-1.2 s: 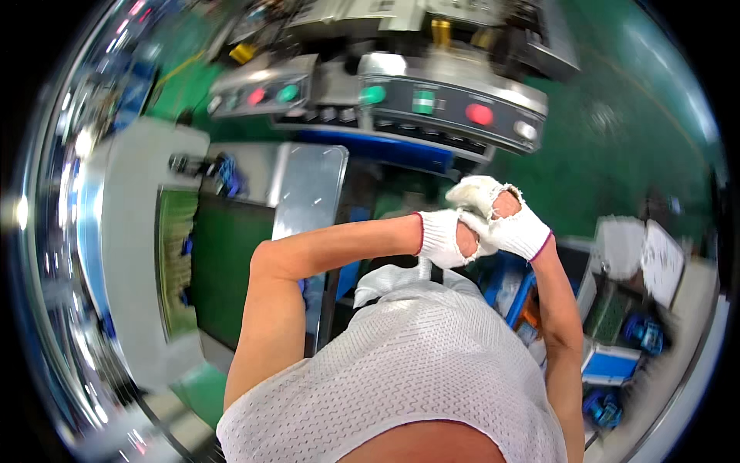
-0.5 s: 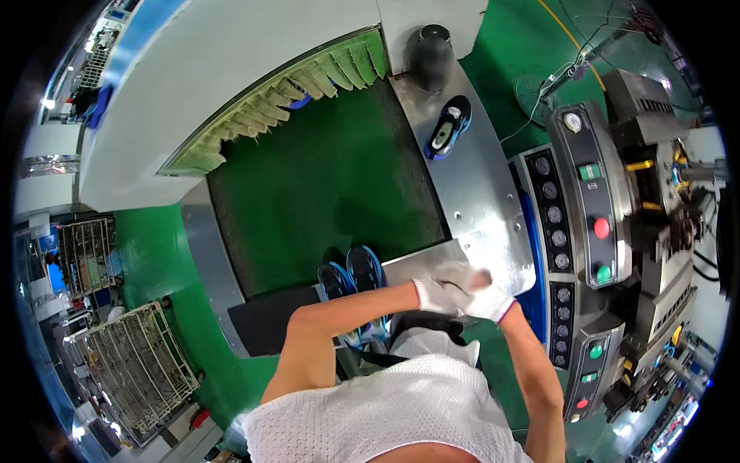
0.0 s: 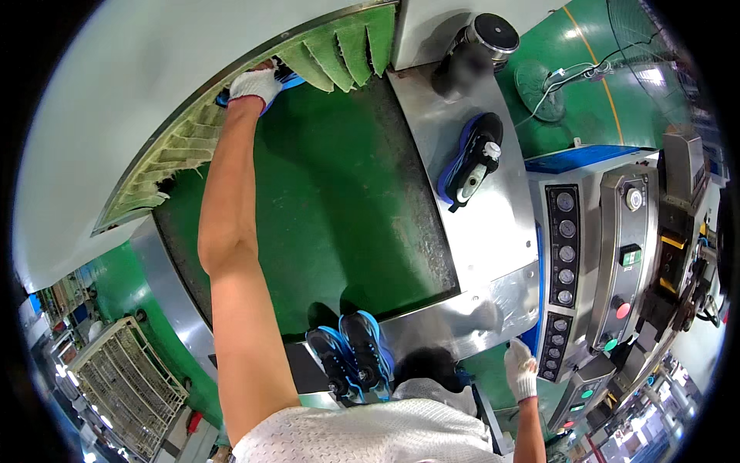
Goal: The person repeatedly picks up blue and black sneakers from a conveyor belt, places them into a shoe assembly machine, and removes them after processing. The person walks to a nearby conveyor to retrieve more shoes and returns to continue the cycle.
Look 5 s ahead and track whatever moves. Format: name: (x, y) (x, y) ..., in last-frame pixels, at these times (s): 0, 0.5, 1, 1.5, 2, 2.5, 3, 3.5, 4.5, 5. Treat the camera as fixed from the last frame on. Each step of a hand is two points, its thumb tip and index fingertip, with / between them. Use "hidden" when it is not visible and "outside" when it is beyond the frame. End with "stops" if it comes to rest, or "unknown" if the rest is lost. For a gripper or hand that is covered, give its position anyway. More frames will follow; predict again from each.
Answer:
blue and black sneaker: (268, 86) (365, 251) (616, 424) (631, 408) (659, 372) (655, 224) (662, 217) (695, 252) stops
blue and black sneaker: hidden hidden (700, 302) (673, 230) (698, 265) (466, 315) (398, 316) (401, 337) stops
blue and black sneaker: hidden hidden hidden hidden hidden hidden hidden hidden (189, 170) (447, 304)
left hand: (276, 87)/(264, 69) (355, 245)/(328, 209) (577, 360)/(611, 338) (666, 233)/(679, 206) (696, 260)/(706, 228) (453, 323)/(434, 314) (408, 329)/(384, 328) (339, 263)/(325, 248) (181, 167)/(166, 163) (461, 346)/(464, 336)
right hand: (508, 354)/(513, 341) (486, 363)/(491, 350) (585, 407)/(586, 380) (605, 421)/(612, 403) (635, 379)/(635, 372) (657, 205)/(655, 205) (664, 189)/(658, 190) (567, 299)/(597, 280) (514, 370)/(533, 357) (455, 366)/(482, 333)

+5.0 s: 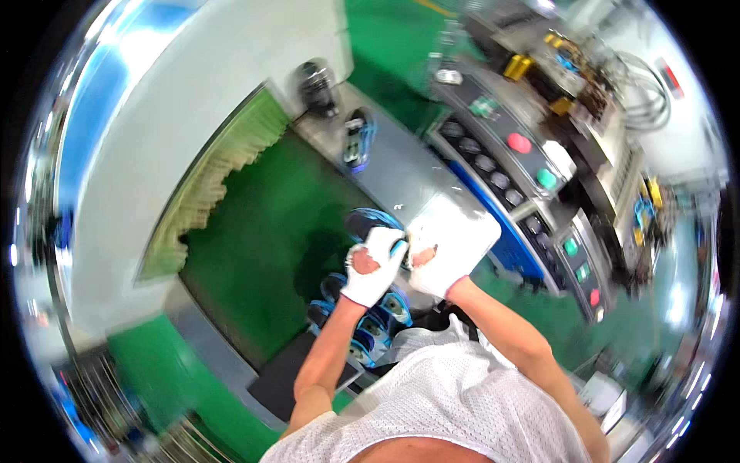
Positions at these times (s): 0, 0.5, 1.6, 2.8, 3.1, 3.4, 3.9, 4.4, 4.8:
blue and black sneaker: (391, 306) (391, 306) (391, 306) (391, 306) (361, 257) (413, 245) (567, 374) (587, 431) hidden
blue and black sneaker: (376, 229) (570, 273) (582, 222) (643, 207) stops
blue and black sneaker: (643, 213) (643, 213) (647, 220) (401, 257) (390, 243) (464, 255) (569, 423) outside (593, 440)
left hand: (394, 245)/(390, 236) (639, 260)/(652, 232) (587, 242)/(575, 221) (402, 300)/(370, 294) (385, 273)/(356, 268) (421, 271)/(397, 269) (555, 390)/(562, 354) (584, 441)/(592, 429) (545, 347)/(541, 338)
right hand: (414, 274)/(420, 239) (591, 301)/(583, 293) (645, 221)/(641, 221) (499, 254)/(513, 217) (402, 272)/(410, 248) (461, 274)/(461, 272) (548, 426)/(545, 423) outside (567, 382)/(571, 375)

